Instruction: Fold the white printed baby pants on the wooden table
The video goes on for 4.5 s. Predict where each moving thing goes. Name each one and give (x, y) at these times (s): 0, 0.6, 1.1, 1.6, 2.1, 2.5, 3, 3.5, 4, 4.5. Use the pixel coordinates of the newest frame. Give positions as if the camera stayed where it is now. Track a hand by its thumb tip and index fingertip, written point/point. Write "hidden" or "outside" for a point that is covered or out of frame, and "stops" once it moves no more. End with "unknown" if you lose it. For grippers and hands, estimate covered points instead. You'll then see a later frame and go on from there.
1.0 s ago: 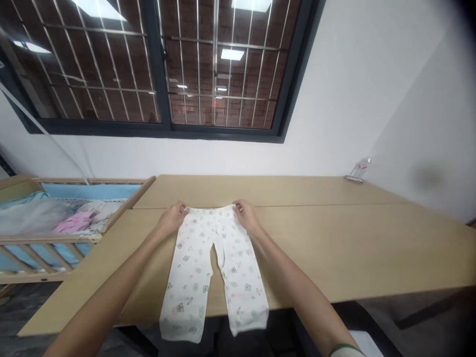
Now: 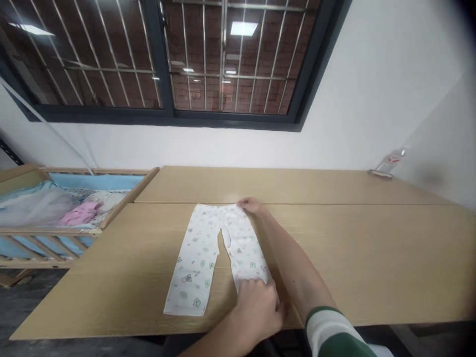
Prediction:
white printed baby pants: (218, 248) (216, 248) (197, 254) (197, 258) (196, 248) (194, 259) (202, 257) (213, 250) (215, 258) (217, 249)
left hand: (285, 299)/(269, 295) (265, 286)/(261, 305) (190, 294)/(183, 322) (166, 305)/(163, 320) (198, 334)/(196, 305) (198, 329)/(195, 302) (215, 333)/(206, 303) (212, 307)/(214, 289) (201, 326)/(211, 311) (202, 283)/(212, 275)
right hand: (237, 205)/(238, 205) (234, 201)/(236, 198) (202, 199)/(203, 196) (193, 203)/(193, 201) (165, 312)/(145, 291) (187, 241)/(182, 226) (198, 213)/(194, 205) (217, 218)/(212, 205) (227, 333)/(218, 316) (241, 275)/(230, 270)

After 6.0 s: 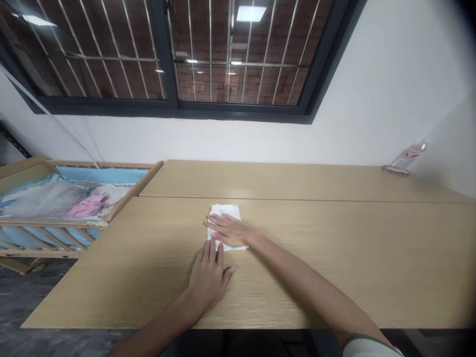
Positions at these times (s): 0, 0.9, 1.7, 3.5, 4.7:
white printed baby pants: (226, 227) (228, 222) (226, 213) (226, 217) (222, 228)
left hand: (229, 265)/(222, 245) (215, 234)/(216, 236) (214, 209)/(213, 211) (216, 214)/(216, 209) (239, 268)/(230, 251)
right hand: (214, 233)/(206, 222) (242, 253)/(233, 231) (236, 209)/(239, 205) (237, 210)/(233, 196) (214, 254)/(201, 244)

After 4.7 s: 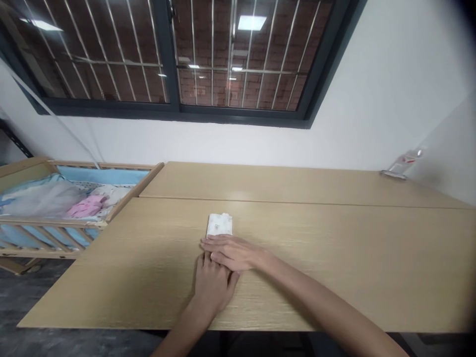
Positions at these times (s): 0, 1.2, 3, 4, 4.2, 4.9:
white printed baby pants: (219, 229) (220, 232) outside outside (157, 342) (226, 257)
left hand: (236, 269)/(227, 252) (216, 233)/(208, 235) unknown
right hand: (211, 255)/(199, 244) (224, 224)/(223, 217) outside (182, 309)/(177, 299) (235, 260)/(228, 250) (249, 204)/(247, 204)

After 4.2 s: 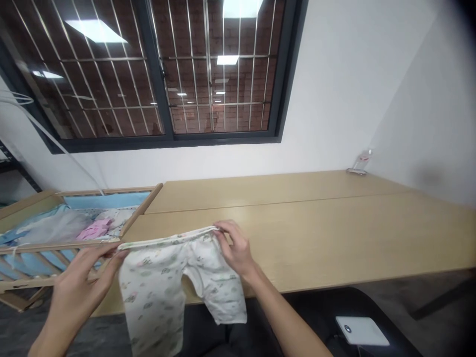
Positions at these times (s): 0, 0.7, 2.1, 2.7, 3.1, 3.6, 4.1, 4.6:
white printed baby pants: (178, 278) (222, 252) (217, 241) (204, 242) (203, 250) (201, 248) (202, 241) (203, 250)
left hand: (131, 247)/(128, 240) (197, 210)/(197, 214) (267, 268)/(265, 273) (209, 259)/(209, 280) (189, 276)/(185, 293) (185, 280)/(183, 282) (214, 301)/(208, 280) (215, 300)/(209, 279)
right hand: (218, 232)/(213, 226) (236, 207)/(235, 208) (232, 206)/(234, 206) (209, 201)/(210, 199) (199, 207)/(197, 205) (191, 209)/(191, 209) (194, 269)/(183, 257) (204, 216)/(200, 211)

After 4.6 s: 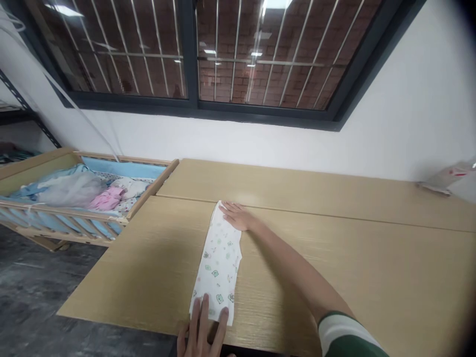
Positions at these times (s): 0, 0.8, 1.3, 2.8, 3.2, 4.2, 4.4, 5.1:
white printed baby pants: (219, 262) (228, 256) (236, 278) (234, 240) (233, 242) (237, 227) stops
left hand: (229, 337)/(223, 307) (213, 320)/(220, 309) (208, 335)/(226, 335) (239, 283)/(240, 261) (236, 280)/(236, 260) (225, 223)/(224, 224) (224, 225)/(221, 226) (238, 236)/(231, 216)
right hand: (224, 216)/(219, 207) (243, 325)/(232, 310) (256, 345)/(245, 343) (224, 244)/(217, 230) (231, 228)/(224, 215) (250, 223)/(250, 224) (249, 221)/(250, 222) (241, 230)/(241, 216)

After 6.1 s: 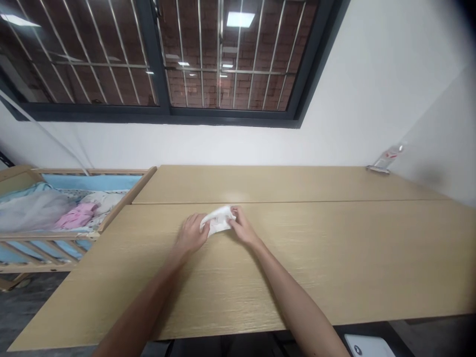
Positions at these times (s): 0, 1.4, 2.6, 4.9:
white printed baby pants: (218, 220) (217, 232) (223, 233) hidden
left hand: (208, 223)/(209, 217) (238, 264)/(228, 243) (215, 234)/(211, 239) unknown
right hand: (228, 219)/(228, 211) (216, 229)/(210, 218) (228, 226)/(229, 221) unknown

